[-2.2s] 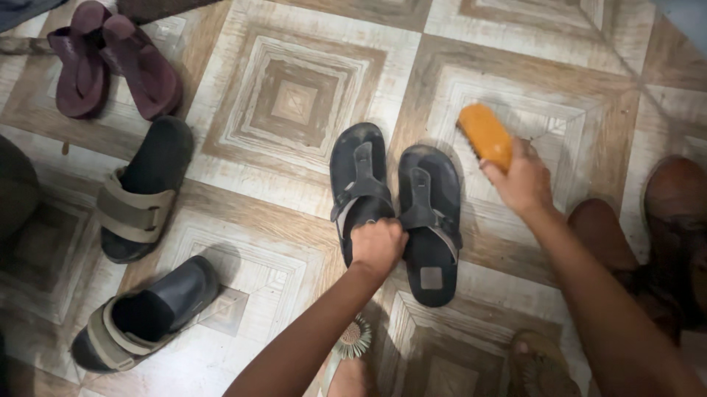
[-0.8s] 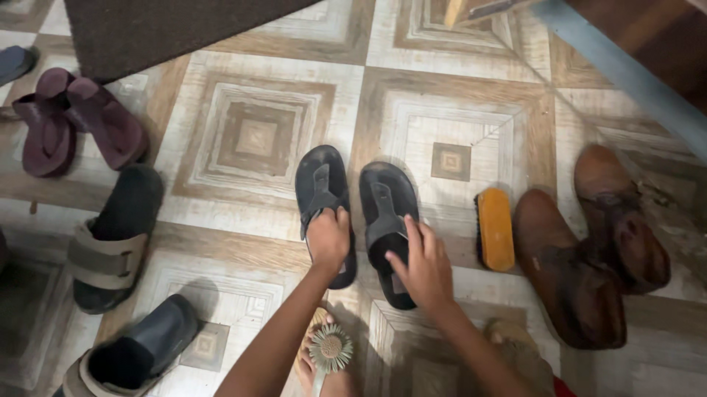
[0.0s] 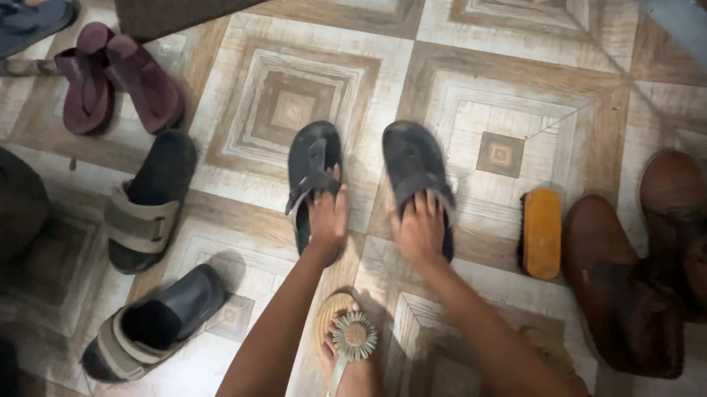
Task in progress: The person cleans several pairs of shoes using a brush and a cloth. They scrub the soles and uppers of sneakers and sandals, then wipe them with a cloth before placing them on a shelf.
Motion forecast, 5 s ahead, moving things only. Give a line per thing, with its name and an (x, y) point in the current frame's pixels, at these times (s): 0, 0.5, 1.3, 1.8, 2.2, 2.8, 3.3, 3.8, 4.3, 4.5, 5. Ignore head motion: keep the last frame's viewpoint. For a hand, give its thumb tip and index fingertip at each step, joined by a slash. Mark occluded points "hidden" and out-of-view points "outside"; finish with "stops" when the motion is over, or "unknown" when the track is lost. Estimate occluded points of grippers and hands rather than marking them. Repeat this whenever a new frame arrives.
black buckled thong sandal: (316, 182) (356, 202) (330, 181) (327, 186) (339, 199) (372, 209) (374, 196) (374, 175) (431, 219) (655, 314) hidden
black buckled thong sandal: (418, 185) (379, 178) (387, 183) (447, 143) (434, 165) (457, 168) (428, 169) (431, 164) (465, 160) (651, 184) hidden
left hand: (346, 191)/(332, 170) (335, 180)/(358, 161) (303, 156)/(303, 141) (358, 181)/(353, 193) (338, 206)/(315, 191) (367, 212)/(358, 217) (368, 197)/(357, 204) (350, 172)/(339, 166) (321, 152)/(315, 134) (457, 163)/(479, 107) unknown
right hand: (389, 211)/(408, 193) (391, 160)/(372, 149) (403, 159)/(390, 151) (419, 167)/(426, 147) (411, 180)/(423, 170) (436, 177)/(440, 172) (397, 206)/(416, 190) (402, 178)/(411, 177) (478, 176)/(490, 154) outside unknown

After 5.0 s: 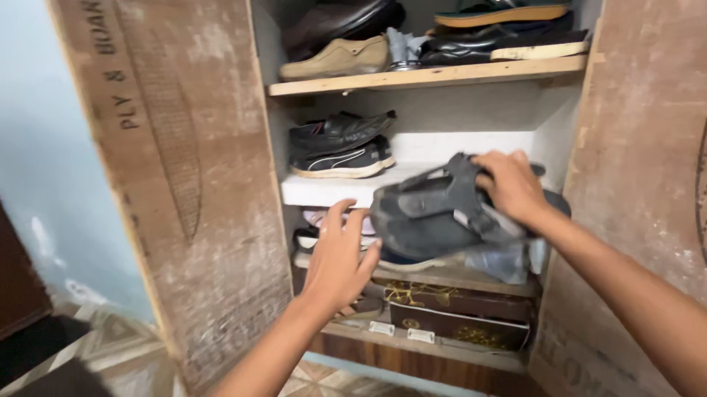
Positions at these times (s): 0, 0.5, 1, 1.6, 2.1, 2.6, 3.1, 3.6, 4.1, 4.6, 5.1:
black buckled thong sandal: (458, 221) (459, 164) (477, 155) (485, 161) (475, 164) (475, 164) (478, 159) (475, 164) (471, 161) (460, 161) hidden
black buckled thong sandal: (442, 182) (463, 138) hidden hidden hidden hidden hidden hidden hidden hidden hidden
left hand: (376, 246)/(365, 215) (402, 176)/(396, 157) (436, 158)/(431, 140) (444, 161)/(429, 151) (452, 172)/(432, 154) (449, 177)/(429, 158) (448, 180)/(426, 152) (448, 184)/(432, 155) (443, 182)/(422, 146) (384, 204)/(382, 181) outside
right hand: (475, 181)/(471, 166) (470, 135)/(472, 123) (489, 141)/(485, 133) (493, 135)/(489, 131) (487, 135)/(481, 133) (492, 157)/(493, 150) (485, 130)/(483, 138) (477, 136)/(482, 138) (484, 126)/(489, 132) (391, 215)/(378, 203) outside

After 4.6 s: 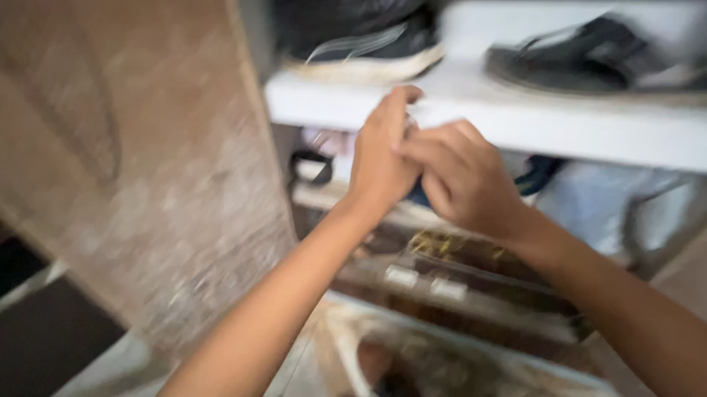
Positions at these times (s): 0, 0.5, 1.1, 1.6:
left hand: (415, 146)/(415, 105) outside outside outside
right hand: (426, 168)/(406, 147) outside outside outside/(412, 384)

